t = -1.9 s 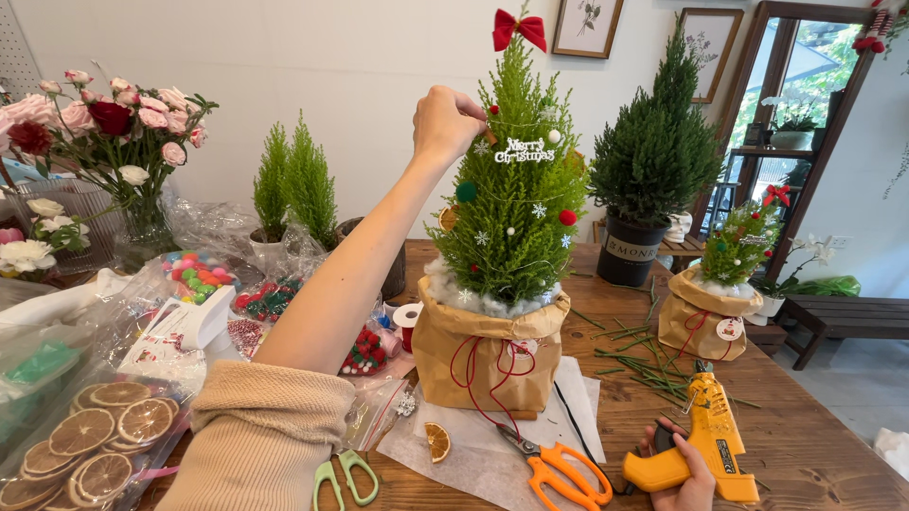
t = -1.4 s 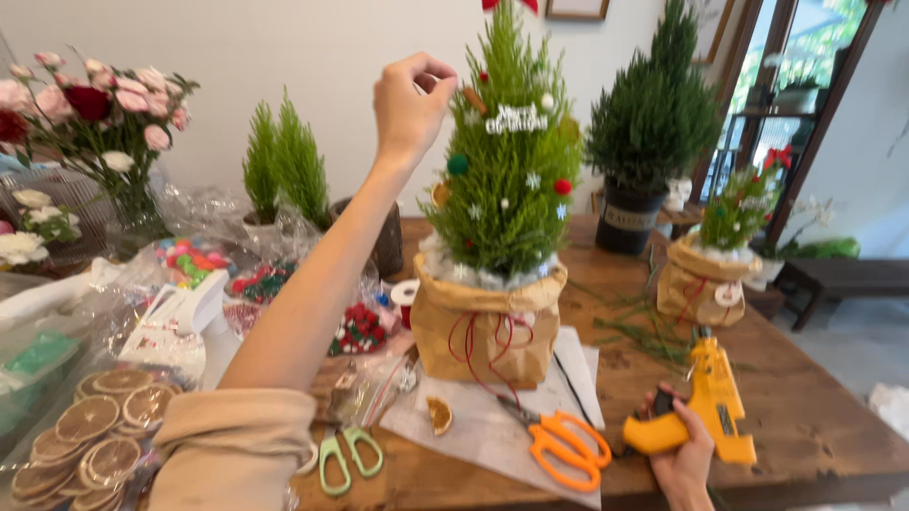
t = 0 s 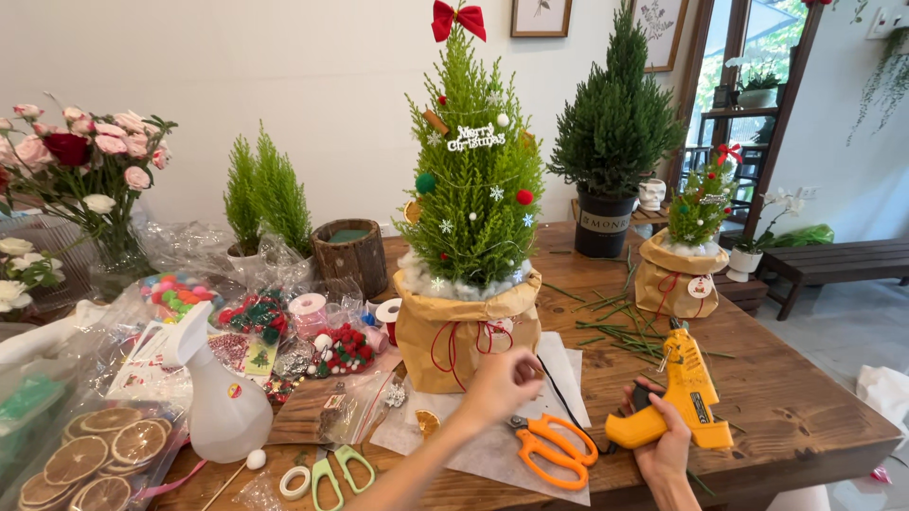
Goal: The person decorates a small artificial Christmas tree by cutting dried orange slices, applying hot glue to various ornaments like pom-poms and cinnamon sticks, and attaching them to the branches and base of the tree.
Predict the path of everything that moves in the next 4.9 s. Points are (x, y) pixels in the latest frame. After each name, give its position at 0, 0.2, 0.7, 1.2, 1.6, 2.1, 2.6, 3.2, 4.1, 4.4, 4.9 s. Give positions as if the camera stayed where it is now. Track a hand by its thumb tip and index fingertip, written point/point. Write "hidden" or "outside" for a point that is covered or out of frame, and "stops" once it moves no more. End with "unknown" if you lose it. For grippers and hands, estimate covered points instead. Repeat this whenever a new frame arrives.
yellow hot glue gun: (687, 389) (688, 365) (637, 347) (620, 356) (616, 357) (614, 358) (615, 363) (693, 385) (675, 386) stops
cinnamon stick: hidden (495, 334) (491, 296) (501, 309) (502, 318) (500, 321) (499, 319) (523, 245) hidden hidden hidden
left hand: (537, 386)/(540, 378) (508, 350)/(500, 338) (484, 297)/(481, 284) (491, 310)/(491, 290) (492, 318)/(496, 301) (494, 316)/(495, 306) (492, 313)/(494, 302) (522, 244)/(519, 238) (508, 257)/(504, 269) (507, 253)/(504, 262) (500, 256)/(502, 255)
right hand: (652, 398)/(650, 388) (647, 382)/(649, 369) (594, 380)/(600, 372) (584, 390)/(587, 382) (585, 396)/(587, 388) (584, 397)/(587, 391) (587, 399)/(590, 394) (655, 391)/(659, 379) (641, 398)/(642, 388) stops

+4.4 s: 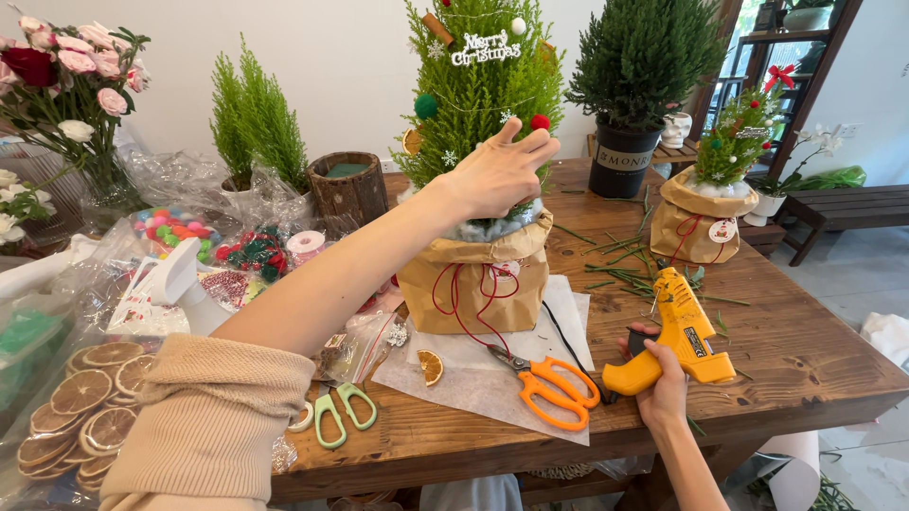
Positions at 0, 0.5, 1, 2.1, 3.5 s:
left hand: (516, 189)/(512, 199) (507, 192)/(510, 191) (506, 192)/(507, 196) (510, 189)/(503, 196) (522, 261)/(516, 236)

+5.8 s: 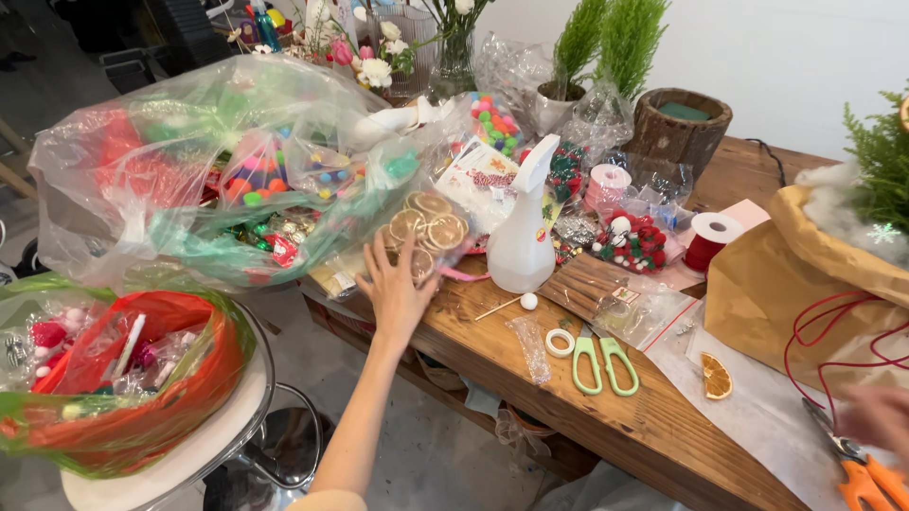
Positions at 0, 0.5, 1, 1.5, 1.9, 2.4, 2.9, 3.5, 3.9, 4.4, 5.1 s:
bag of dried orange slices: (425, 234) (399, 182) (401, 201) (403, 212) stops
packet of Christmas tags with twine: (486, 182) (486, 182) (486, 182) (501, 177) (531, 160) (525, 90) (546, 184) stops
large clear plastic bag of ornaments: (220, 163) (220, 163) (220, 163) (220, 163) (220, 163) (220, 163) (220, 163) (220, 163) (244, 163) (237, 163) (219, 163)
teal plastic bag of ornaments: (277, 234) (277, 234) (277, 234) (277, 234) (277, 234) (277, 234) (277, 234) (277, 234) (298, 232) (288, 227) (267, 224)
left hand: (441, 275)/(412, 228) (394, 210)/(370, 192) (424, 203)/(455, 179) (455, 158)/(465, 164) (506, 126)/(505, 127) (503, 73)/(506, 70) (480, 175)/(493, 163) (402, 237)/(407, 239) (297, 215)/(309, 205) (298, 236)/(307, 224) (407, 235)/(416, 213)
right hand: (812, 388)/(793, 386) (597, 380)/(591, 384) (589, 378)/(587, 391) (588, 380)/(590, 402) (583, 381)/(588, 397) (585, 378)/(591, 393) (588, 378)/(591, 395) (597, 383)/(599, 391) (599, 381)/(601, 390) (590, 381)/(592, 390) (592, 383)/(592, 381)

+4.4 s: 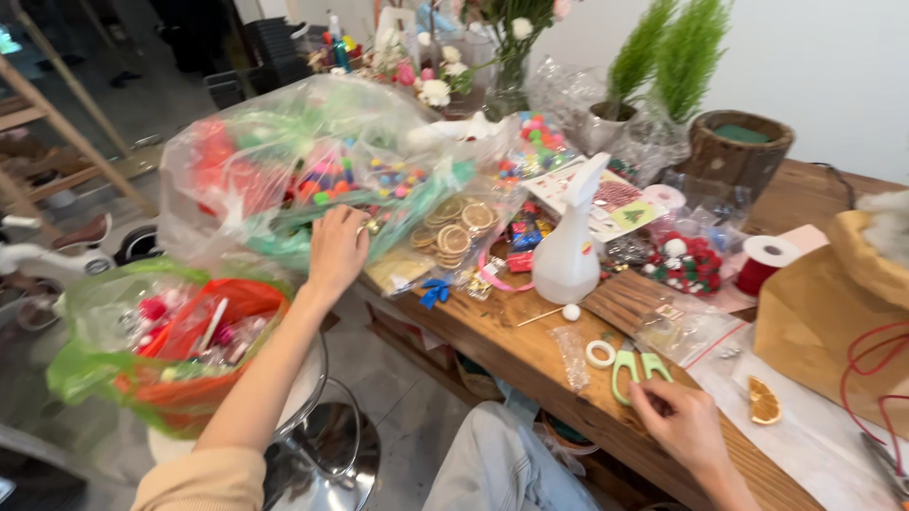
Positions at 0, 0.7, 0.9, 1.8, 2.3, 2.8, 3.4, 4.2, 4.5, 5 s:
large clear plastic bag of ornaments: (313, 170) (303, 168) (312, 166) (319, 165) (333, 167) (336, 175) (335, 180) (331, 174) (331, 174) (334, 189)
bag of large colorful pom-poms: (327, 175) (327, 175) (327, 175) (309, 166) (311, 149) (285, 157) (252, 149) stops
bag of small colorful pom-poms: (395, 177) (395, 177) (395, 177) (399, 173) (395, 155) (415, 147) (383, 170) (402, 162) stops
light green plastic bag of baubles: (313, 125) (313, 125) (313, 125) (313, 125) (313, 125) (313, 125) (337, 141) (309, 119) (313, 126) (318, 145)
left hand: (362, 236)/(371, 226) (459, 240)/(469, 220) (394, 191)/(400, 174) (331, 216)/(308, 188) (332, 168)/(319, 164) (305, 203)/(308, 193) (342, 150)/(330, 129) (322, 71)/(322, 72) (315, 74)/(312, 53) (308, 174)/(310, 152)
right hand: (631, 389)/(633, 399) (634, 391)/(633, 390) (628, 374)/(630, 392) (384, 219)/(379, 204) (395, 177)/(421, 143) (430, 177)/(454, 130) (390, 201)/(398, 195) (319, 176)/(310, 120) (339, 204)/(345, 197) (333, 185)/(358, 202)

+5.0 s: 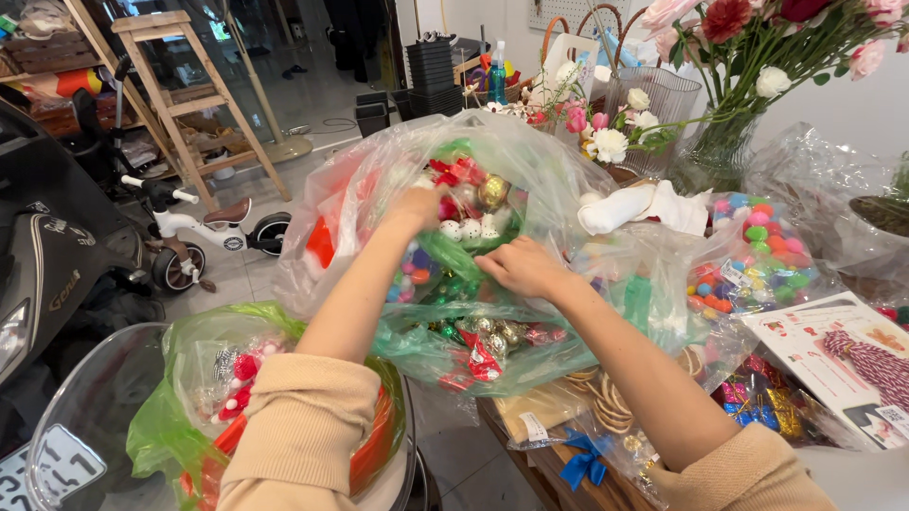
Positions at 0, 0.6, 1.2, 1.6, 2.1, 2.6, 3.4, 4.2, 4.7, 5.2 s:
large clear plastic bag of ornaments: (469, 248) (458, 251) (456, 256) (455, 257) (462, 259) (461, 262) (458, 258) (454, 258) (460, 245) (478, 183)
light green plastic bag of baubles: (469, 210) (463, 209) (467, 216) (470, 218) (475, 219) (473, 217) (482, 243) (477, 264) (507, 213) (526, 43)
teal plastic bag of ornaments: (486, 341) (486, 341) (486, 341) (486, 341) (486, 341) (486, 341) (486, 341) (486, 341) (486, 341) (491, 284)
left hand: (442, 225)/(450, 198) (408, 215)/(392, 188) (455, 227)/(464, 206) (441, 184)/(435, 176) (457, 198)/(446, 196) (455, 194)/(451, 200) (477, 231)/(477, 224) (484, 258)/(508, 253) (472, 249)/(485, 230) (561, 331)/(569, 270)
right hand: (475, 262)/(499, 285) (473, 281)/(483, 293) (483, 291)/(479, 236) (482, 294)/(498, 229) (478, 294)/(501, 229) (476, 290)/(503, 234) (541, 278)/(529, 256) (646, 508)/(623, 485) (655, 360)/(660, 337) (608, 250)/(635, 242)

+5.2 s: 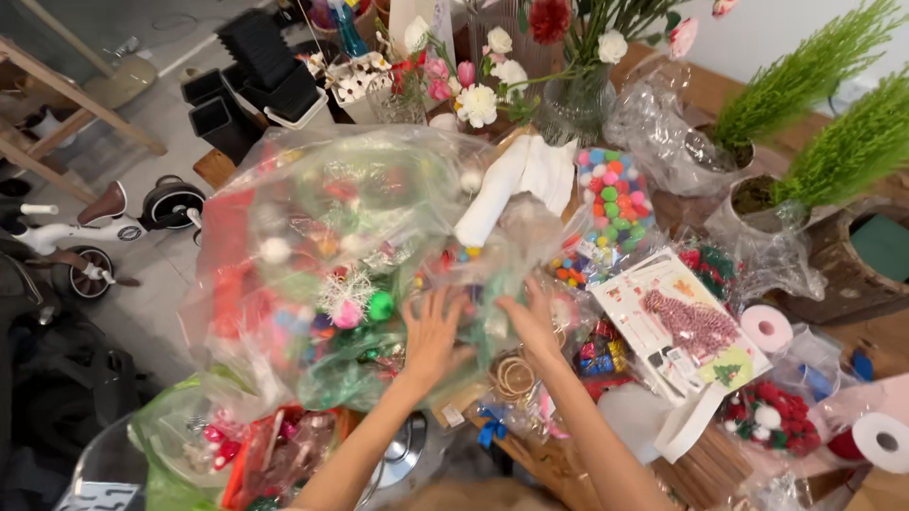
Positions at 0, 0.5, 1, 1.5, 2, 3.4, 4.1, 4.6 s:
packet of Christmas tags with twine: (679, 324) (679, 324) (679, 324) (679, 324) (679, 324) (758, 378) (720, 378) (737, 385)
large clear plastic bag of ornaments: (355, 255) (348, 263) (345, 265) (321, 252) (342, 254) (359, 219) stops
teal plastic bag of ornaments: (398, 348) (381, 300) (372, 271) (351, 265) (362, 257) (440, 302) stops
bag of large colorful pom-poms: (614, 196) (614, 196) (614, 196) (614, 196) (614, 196) (614, 196) (633, 204) (634, 185)
bag of small colorful pom-poms: (575, 265) (575, 265) (575, 265) (575, 265) (575, 265) (720, 264) (693, 291) (682, 302)
left hand: (468, 357)/(464, 303) (379, 293)/(384, 277) (337, 254)/(345, 246) (350, 251)/(354, 245) (376, 240)/(377, 232) (575, 321)/(595, 287) (650, 271)/(638, 275) (643, 227)/(643, 227)
right hand: (489, 302)/(514, 271) (415, 281)/(430, 230) (534, 279)/(553, 266) (414, 223)/(411, 206) (505, 256)/(508, 253) (753, 278)/(747, 253) (705, 295)/(715, 276) (685, 305)/(706, 291)

